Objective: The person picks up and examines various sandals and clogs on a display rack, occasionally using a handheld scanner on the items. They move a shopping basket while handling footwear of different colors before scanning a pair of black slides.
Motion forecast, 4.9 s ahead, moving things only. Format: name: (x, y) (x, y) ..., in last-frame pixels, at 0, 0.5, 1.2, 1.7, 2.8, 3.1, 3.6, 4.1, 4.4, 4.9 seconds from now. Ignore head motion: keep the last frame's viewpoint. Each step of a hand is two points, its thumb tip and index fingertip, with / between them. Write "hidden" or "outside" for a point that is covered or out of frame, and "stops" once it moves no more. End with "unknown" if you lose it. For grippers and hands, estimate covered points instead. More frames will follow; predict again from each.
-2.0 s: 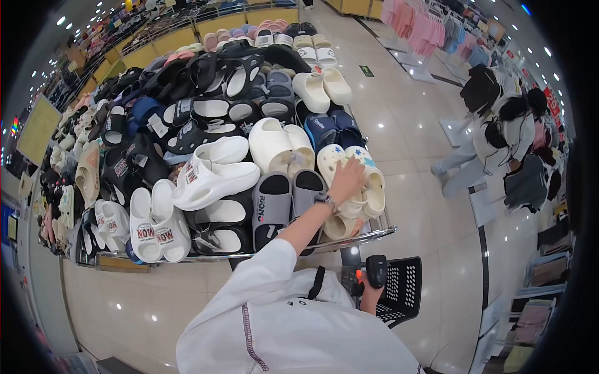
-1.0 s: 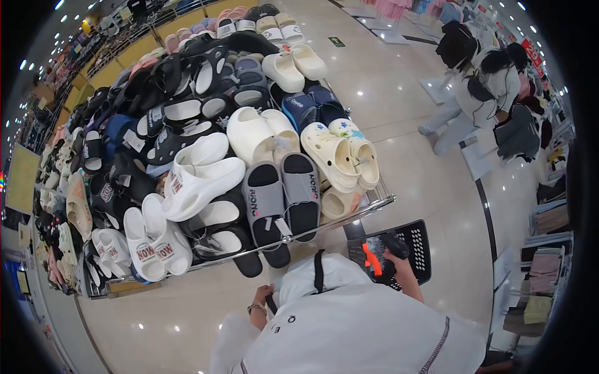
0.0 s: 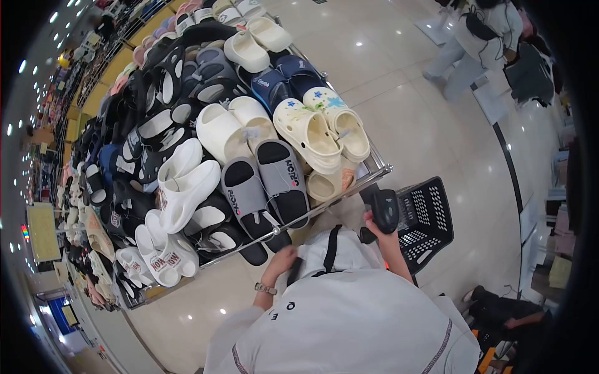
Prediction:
black handheld barcode scanner: (384, 212) (324, 236) (298, 207) (387, 160) outside outside outside outside outside outside
black shopping basket with orange handle: (418, 224) (418, 224) (426, 203) (437, 142) (367, 18) outside outside outside outside (196, 4)
left hand: (296, 256)/(297, 252) (336, 268)/(340, 250) (320, 235)/(319, 219) (409, 182)/(401, 170) outside/(332, 0) outside outside outside outside outside
right hand: (367, 225)/(370, 214) (368, 253)/(394, 234) (398, 227)/(404, 227) (447, 180)/(450, 177) (386, 21)/(388, 20) outside outside outside outside outside

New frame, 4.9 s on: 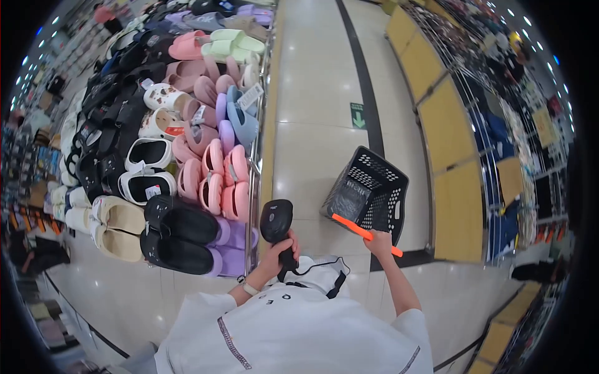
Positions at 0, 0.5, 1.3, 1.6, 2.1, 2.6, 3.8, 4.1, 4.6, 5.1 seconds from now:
black handheld barcode scanner: (277, 224) (295, 153) (260, 53) (249, 47) (253, 23) (257, 15) outside outside outside outside
black shopping basket with orange handle: (367, 195) (359, 136) (334, 79) (325, 67) (320, 50) (307, 38) (305, 25) stops
left hand: (291, 243)/(292, 240) (316, 163)/(313, 162) (275, 54)/(275, 57) (264, 44)/(264, 47) (262, 20)/(262, 23) (267, 12)/(267, 14) outside outside outside outside
right hand: (365, 238)/(370, 237) (369, 148)/(372, 146) (336, 62)/(339, 62) (327, 47)/(331, 47) (320, 30)/(321, 30) (310, 16)/(311, 16) outside outside outside outside

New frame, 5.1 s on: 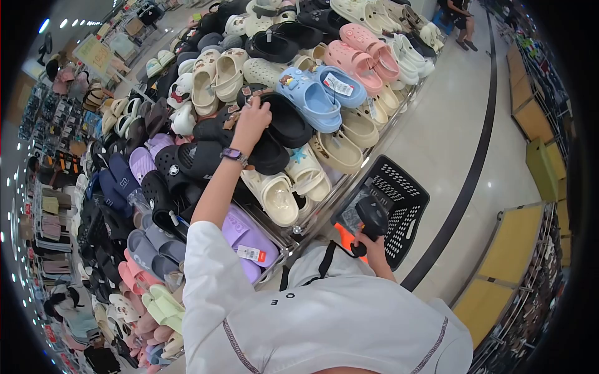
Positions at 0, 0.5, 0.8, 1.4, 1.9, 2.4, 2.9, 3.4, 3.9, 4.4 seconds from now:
black handheld barcode scanner: (372, 219) (381, 226) (376, 227) (380, 239) (375, 249) (350, 250) (325, 222) (224, 200) (231, 227) (225, 221)
black clogs with bear charms: (264, 129) (166, 141) (150, 147) (270, 124) (267, 130) (262, 124) stops
cream clogs with brown charms: (217, 78) (217, 78) (217, 78) (217, 78) (217, 78) (217, 78) (217, 78) (217, 78) (221, 76) (222, 52)
left hand: (262, 119)/(262, 116) (178, 140)/(169, 127) (172, 166)/(162, 156) (253, 117)/(261, 112) (264, 123)/(265, 121) (266, 117)/(267, 115) (298, 253)/(309, 209) (244, 214)/(236, 197) (251, 228)/(233, 217) (245, 218)/(228, 210)
right hand: (357, 236)/(360, 227) (365, 242)/(368, 233) (360, 243)/(364, 233) (361, 252)/(366, 244) (354, 259)/(359, 252) (332, 263)/(337, 255) (309, 247)/(316, 236) (246, 155)/(251, 153) (216, 81)/(230, 78) (224, 53)/(224, 55)

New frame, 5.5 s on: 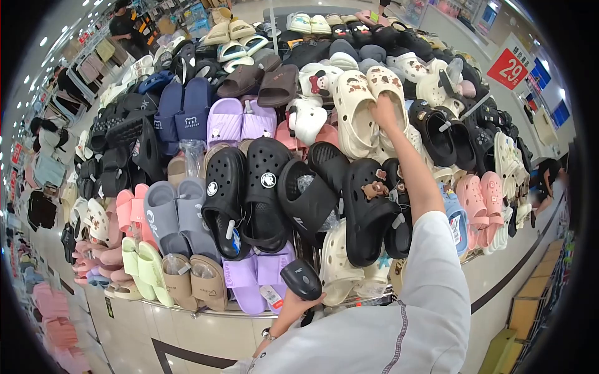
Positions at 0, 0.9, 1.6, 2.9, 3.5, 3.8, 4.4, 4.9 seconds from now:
black handheld barcode scanner: (301, 280) (297, 295) (311, 298) (299, 303) (288, 318) (280, 317) (287, 321) (276, 318)
cream clogs with brown charms: (370, 108) (367, 115) (370, 121) stops
black slides with white logo: (313, 190) (313, 190) (312, 196) (309, 204) (312, 202) (311, 203) (320, 196) (320, 196)
black clogs with round logos and blue tag: (247, 196) (247, 196) (247, 196) (247, 196) (247, 196) (247, 196) (237, 210) (248, 181)
left hand: (325, 294)/(315, 288) (319, 312)/(310, 302) (328, 317)/(317, 294) (320, 320)/(305, 300) (310, 331)/(295, 315) (305, 330)/(293, 318) (312, 333)/(298, 320) (301, 331)/(288, 319)
right hand: (371, 104)/(377, 98) (339, 145)/(345, 115) (291, 175)/(299, 152) (283, 189)/(280, 161) (282, 186)/(274, 163) (282, 183)/(287, 163) (227, 217)/(219, 209) (232, 157)/(228, 150)

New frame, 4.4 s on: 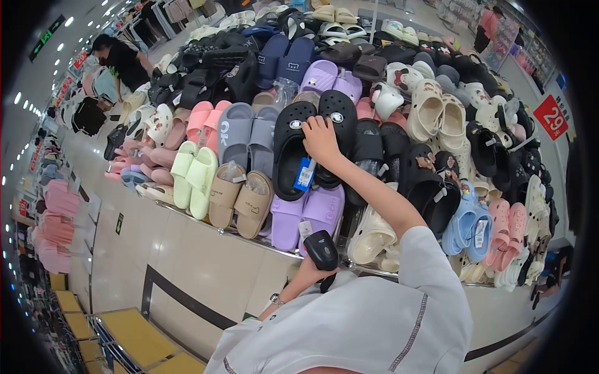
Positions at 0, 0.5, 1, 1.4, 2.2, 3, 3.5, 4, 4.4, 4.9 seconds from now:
black handheld barcode scanner: (321, 251) (311, 245) (300, 238) (300, 233) (283, 237) (278, 240) (277, 238) (273, 242) stops
black clogs with round logos and blue tag: (314, 140) (331, 123) (332, 122) (334, 122) (322, 132) (318, 139) stops
left hand: (339, 270)/(331, 253) (329, 266)/(321, 252) (319, 258)/(311, 246) (316, 251)/(310, 242) (298, 259)/(293, 240) (287, 268)/(288, 246) (284, 266)/(286, 244) stops
right hand: (306, 139)/(305, 128) (326, 98)/(325, 91) (320, 103)/(321, 88) (311, 127)/(339, 119) (312, 138)/(327, 129) (307, 153)/(325, 144) (302, 157)/(325, 155) (285, 233)/(282, 218) (287, 231)/(284, 218) (275, 232)/(273, 218)

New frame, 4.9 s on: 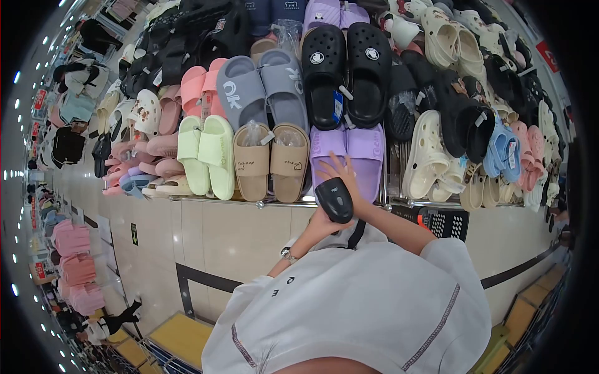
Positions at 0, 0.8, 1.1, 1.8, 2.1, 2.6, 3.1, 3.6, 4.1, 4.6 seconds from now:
black handheld barcode scanner: (334, 200) (320, 200) (323, 199) (318, 204) (323, 206) (272, 187) (249, 189) (241, 177) (234, 181) (224, 182)
left hand: (352, 224)/(344, 202) (340, 225)/(331, 204) (342, 219)/(332, 201) (342, 226)/(318, 197) (334, 231)/(307, 204) (160, 157)/(157, 155) (184, 102)/(172, 97) (176, 102)/(176, 96) (175, 107)/(171, 102) (176, 131)/(172, 124)
right hand: (324, 187)/(318, 172) (320, 186)/(314, 170) (347, 168)/(350, 149) (330, 241)/(319, 214) (319, 226)/(315, 213) (261, 202)/(262, 198) (234, 198)/(240, 194) (226, 189)/(236, 181) (223, 193)/(231, 182) (217, 195)/(222, 187)

